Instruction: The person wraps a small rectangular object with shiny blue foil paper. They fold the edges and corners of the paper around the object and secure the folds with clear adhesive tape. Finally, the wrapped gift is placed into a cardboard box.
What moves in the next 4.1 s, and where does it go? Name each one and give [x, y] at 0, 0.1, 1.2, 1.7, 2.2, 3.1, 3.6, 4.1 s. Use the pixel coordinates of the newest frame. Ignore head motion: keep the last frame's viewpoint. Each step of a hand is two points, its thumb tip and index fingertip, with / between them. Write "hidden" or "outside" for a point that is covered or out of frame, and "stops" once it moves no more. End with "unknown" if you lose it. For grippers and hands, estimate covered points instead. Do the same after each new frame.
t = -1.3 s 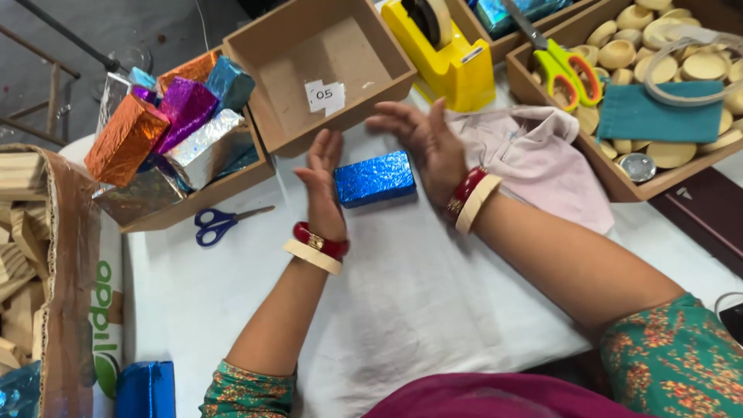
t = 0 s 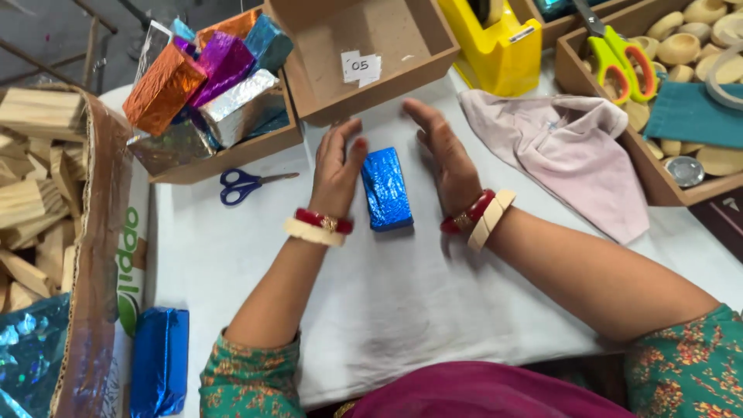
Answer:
block wrapped in shiny blue foil: [387, 189] [387, 189] [387, 189] [385, 177] [263, 82] [225, 26] [205, 19] [198, 23]
left hand: [363, 142]/[360, 122] [362, 148]/[358, 126] [342, 162]/[330, 139] [389, 208]/[362, 141] [268, 122]/[202, 49] [196, 23]/outside [409, 135]/[399, 129] [255, 41]/[233, 30]
right hand: [439, 134]/[408, 108] [409, 162]/[392, 113] [388, 197]/[394, 137] [437, 130]/[404, 138] [424, 141]/[398, 145] [425, 144]/[403, 145] [422, 138]/[400, 150] [405, 148]/[391, 149]

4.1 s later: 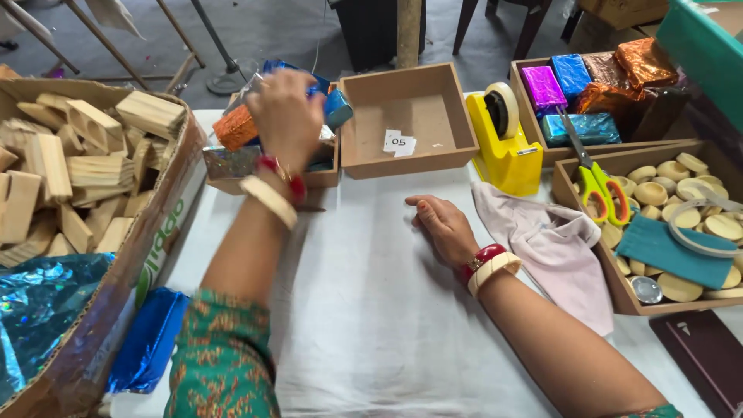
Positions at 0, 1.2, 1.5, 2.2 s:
block wrapped in shiny blue foil: [297, 77] [328, 93] [320, 67] [316, 87]
left hand: [329, 99]/[316, 88] [330, 116]/[314, 97] [291, 77]/[298, 55] [287, 94]/[310, 73]
right hand: [421, 203]/[410, 203] [406, 216]/[403, 211] [406, 219]/[403, 212] [403, 225]/[400, 213]

